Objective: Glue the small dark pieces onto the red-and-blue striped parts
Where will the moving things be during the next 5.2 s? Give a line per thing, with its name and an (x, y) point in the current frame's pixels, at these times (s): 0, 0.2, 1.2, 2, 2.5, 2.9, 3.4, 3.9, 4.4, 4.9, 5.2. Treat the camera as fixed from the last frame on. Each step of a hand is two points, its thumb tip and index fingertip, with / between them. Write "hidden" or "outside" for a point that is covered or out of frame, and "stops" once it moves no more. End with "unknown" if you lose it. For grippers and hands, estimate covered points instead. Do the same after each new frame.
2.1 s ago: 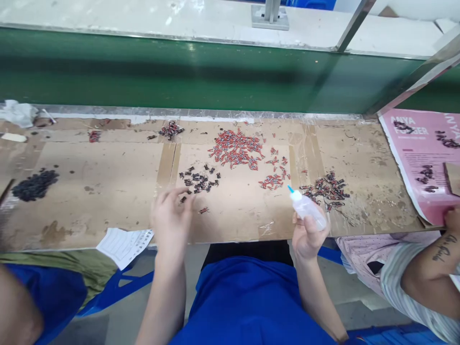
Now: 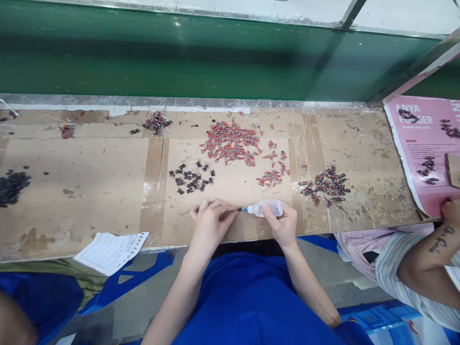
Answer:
glue bottle with blue tip: (267, 208) (273, 208) (237, 201) (237, 201) (237, 201) (237, 201) (237, 201) (237, 201) (252, 198) (274, 201) (265, 204)
small dark piece: (239, 209) (240, 209) (212, 215) (242, 220) (243, 222) (247, 224) (249, 228) (188, 207) (188, 214) stops
red-and-blue striped part: hidden hidden (283, 170) (245, 220) (245, 221) (249, 223) (251, 227) (191, 206) (190, 213) stops
small dark piece: hidden hidden hidden hidden hidden hidden hidden hidden (184, 193) (235, 208) (235, 210)
left hand: (235, 210)/(238, 211) (235, 209)/(238, 212) (209, 220)/(211, 217) (241, 228)/(239, 222) (242, 229)/(241, 224) (246, 229)/(244, 225) (250, 235)/(246, 231) (185, 214)/(187, 211) (180, 192)/(185, 194) (233, 209)/(237, 209) (232, 210)/(234, 210)
right hand: (261, 205)/(260, 210) (269, 204)/(266, 206) (281, 176)/(281, 173) (248, 220)/(245, 223) (247, 222)/(246, 225) (248, 226)/(248, 223) (249, 233)/(251, 224) (239, 210)/(248, 189) (245, 208)/(252, 196) (269, 199)/(269, 206) (257, 204)/(260, 206)

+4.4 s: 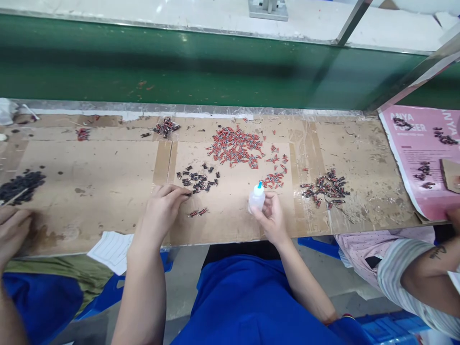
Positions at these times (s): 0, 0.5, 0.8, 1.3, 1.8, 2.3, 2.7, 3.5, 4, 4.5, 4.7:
glue bottle with blue tip: (257, 198) (277, 201) (268, 204) (263, 206) (266, 205) (266, 205) (249, 202) (240, 199) stops
small dark piece: (190, 194) (238, 209) (238, 211) (239, 210) (238, 211) (238, 210) (234, 212) (241, 220) (251, 217) (252, 219) (255, 220)
red-and-blue striped part: hidden hidden hidden hidden hidden hidden hidden (283, 186) (255, 214) (254, 217) (256, 218)
left hand: (187, 192)/(191, 195) (236, 210)/(240, 210) (235, 211)/(238, 211) (235, 209)/(237, 212) (235, 209)/(237, 212) (235, 209)/(237, 212) (232, 211)/(236, 213) (240, 225)/(242, 220) (253, 220)/(252, 216) (253, 220)/(252, 219) (256, 223)/(256, 219)
right hand: (249, 208)/(255, 197) (272, 199)/(272, 206) (260, 204)/(263, 207) (256, 206)/(258, 210) (259, 204)/(260, 206) (260, 204)/(261, 207) (240, 208)/(255, 201) (282, 188)/(278, 189) (257, 215)/(253, 213) (255, 218)/(254, 218) (256, 220)/(257, 218)

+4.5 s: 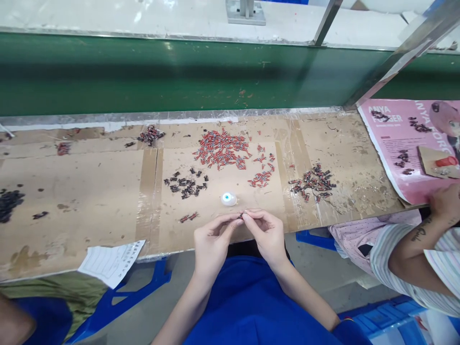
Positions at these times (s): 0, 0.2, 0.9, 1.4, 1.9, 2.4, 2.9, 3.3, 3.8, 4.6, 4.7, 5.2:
glue bottle with blue tip: (229, 199) (229, 199) (229, 199) (229, 199) (229, 199) (229, 199) (229, 199) (234, 199) (272, 196) (262, 205) stops
small dark piece: (241, 217) (243, 218) (245, 219) (245, 220) (244, 220) (226, 223) (184, 212) hidden hidden hidden hidden hidden
red-and-blue striped part: (242, 215) (244, 216) (246, 218) (247, 219) (246, 219) (229, 222) (187, 211) hidden hidden hidden hidden hidden
small dark piece: hidden hidden hidden hidden hidden hidden hidden (186, 196) (229, 207) (236, 211) stops
left hand: (241, 218)/(241, 217) (244, 220)/(244, 217) (245, 222)/(245, 218) (246, 222)/(245, 218) (246, 224)/(244, 220) (231, 224)/(230, 222) (179, 213)/(180, 212) (184, 196)/(187, 196) (226, 210)/(230, 208) (231, 210)/(233, 209) stops
right hand: (243, 216)/(242, 216) (244, 217)/(246, 216) (247, 219)/(248, 218) (250, 220)/(243, 217) (247, 220)/(243, 214) (228, 227)/(229, 214) (227, 209)/(233, 189) (227, 207)/(233, 196) (268, 195)/(266, 195) (256, 204)/(257, 209) stops

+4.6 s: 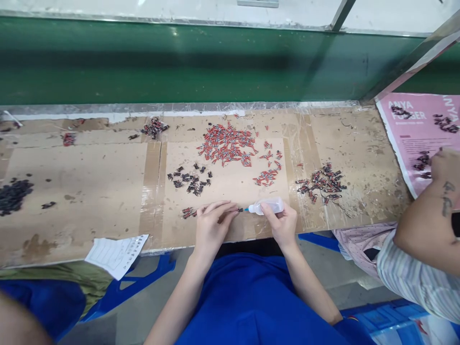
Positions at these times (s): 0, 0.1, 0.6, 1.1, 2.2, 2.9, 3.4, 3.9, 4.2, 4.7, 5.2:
glue bottle with blue tip: (267, 206) (267, 206) (268, 205) (267, 206) (237, 198) stops
small dark piece: (240, 210) (240, 210) (240, 209) (240, 209) (230, 223) (247, 216) (248, 222) (248, 223) (244, 226) (230, 227) (187, 206)
red-and-blue striped part: hidden hidden hidden hidden (270, 184) (257, 216) (250, 220) (250, 221) (247, 224) (234, 226) (190, 206)
left hand: (235, 208)/(237, 207) (235, 208)/(237, 208) (235, 208)/(237, 209) (235, 209)/(237, 210) (224, 228)/(228, 225) (244, 222)/(244, 217) (244, 227)/(250, 223) (249, 227)/(248, 222) (244, 230)/(245, 226) (225, 229)/(227, 226) (184, 205)/(185, 202)
right hand: (261, 204)/(261, 209) (260, 205)/(260, 210) (262, 203)/(262, 209) (262, 203)/(261, 209) (272, 185)/(271, 184) (259, 215)/(256, 215) (250, 223)/(248, 223) (250, 223)/(249, 223) (246, 228)/(245, 217) (237, 230)/(238, 220) (232, 208)/(237, 190)

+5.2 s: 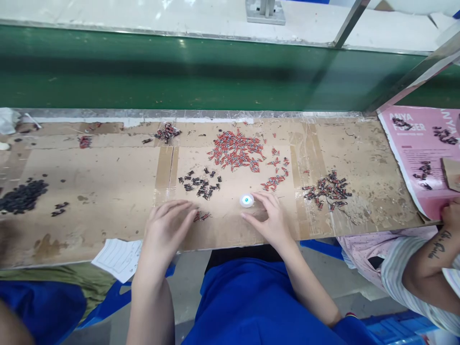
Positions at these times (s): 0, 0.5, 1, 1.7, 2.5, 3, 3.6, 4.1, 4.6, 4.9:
glue bottle with blue tip: (247, 201) (269, 198) (280, 205) (270, 206) (272, 206) (253, 206) (248, 205) stops
small dark piece: hidden (199, 194) (244, 207) (245, 208) (246, 208) (223, 209) (225, 216) (245, 220) (248, 226) (248, 226)
red-and-blue striped part: hidden hidden hidden hidden hidden hidden (269, 189) (251, 219) (250, 224) (251, 225)
left hand: (195, 209)/(195, 206) (196, 196)/(200, 195) (239, 210)/(244, 205) (242, 209)/(242, 204) (242, 209)/(242, 206) (220, 212)/(224, 208) (223, 221)/(224, 216) (239, 225)/(246, 220) (245, 229)/(250, 226) (248, 228)/(251, 224)
right hand: (241, 213)/(246, 195) (261, 206)/(265, 197) (279, 199)/(276, 205) (267, 204)/(264, 212) (269, 203)/(266, 209) (243, 211)/(252, 200) (272, 189)/(269, 189) (254, 223)/(245, 218) (253, 225)/(243, 224) (253, 226)/(246, 225)

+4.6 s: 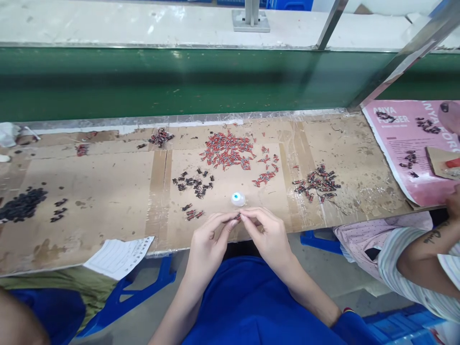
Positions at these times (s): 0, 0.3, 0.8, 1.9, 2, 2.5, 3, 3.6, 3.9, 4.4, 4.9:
glue bottle with blue tip: (238, 199) (238, 199) (238, 199) (270, 194) (275, 194) (279, 196) (276, 196) (259, 200) (258, 200) (258, 200) (263, 199)
small dark piece: (238, 218) (238, 218) (202, 213) hidden hidden hidden hidden hidden hidden hidden hidden
red-and-blue striped part: (239, 216) (240, 216) (205, 212) hidden hidden hidden hidden hidden hidden hidden hidden
small dark piece: hidden hidden hidden hidden hidden (201, 194) (217, 199) (235, 203) stops
left hand: (235, 221)/(240, 218) (238, 220)/(241, 217) (201, 217)/(205, 213) (194, 202)/(205, 197) (193, 203)/(206, 198) (192, 195)/(201, 196) (214, 200)/(219, 201) (232, 205)/(233, 201) stops
right hand: (242, 216)/(233, 216) (242, 217)/(236, 217) (240, 210)/(245, 195) (265, 197)/(263, 189) (271, 196)/(270, 190) (273, 197)/(273, 191) (270, 197)/(267, 192) (252, 199)/(253, 201) (251, 199)/(251, 203) (252, 199)/(252, 203) (255, 201)/(257, 195)

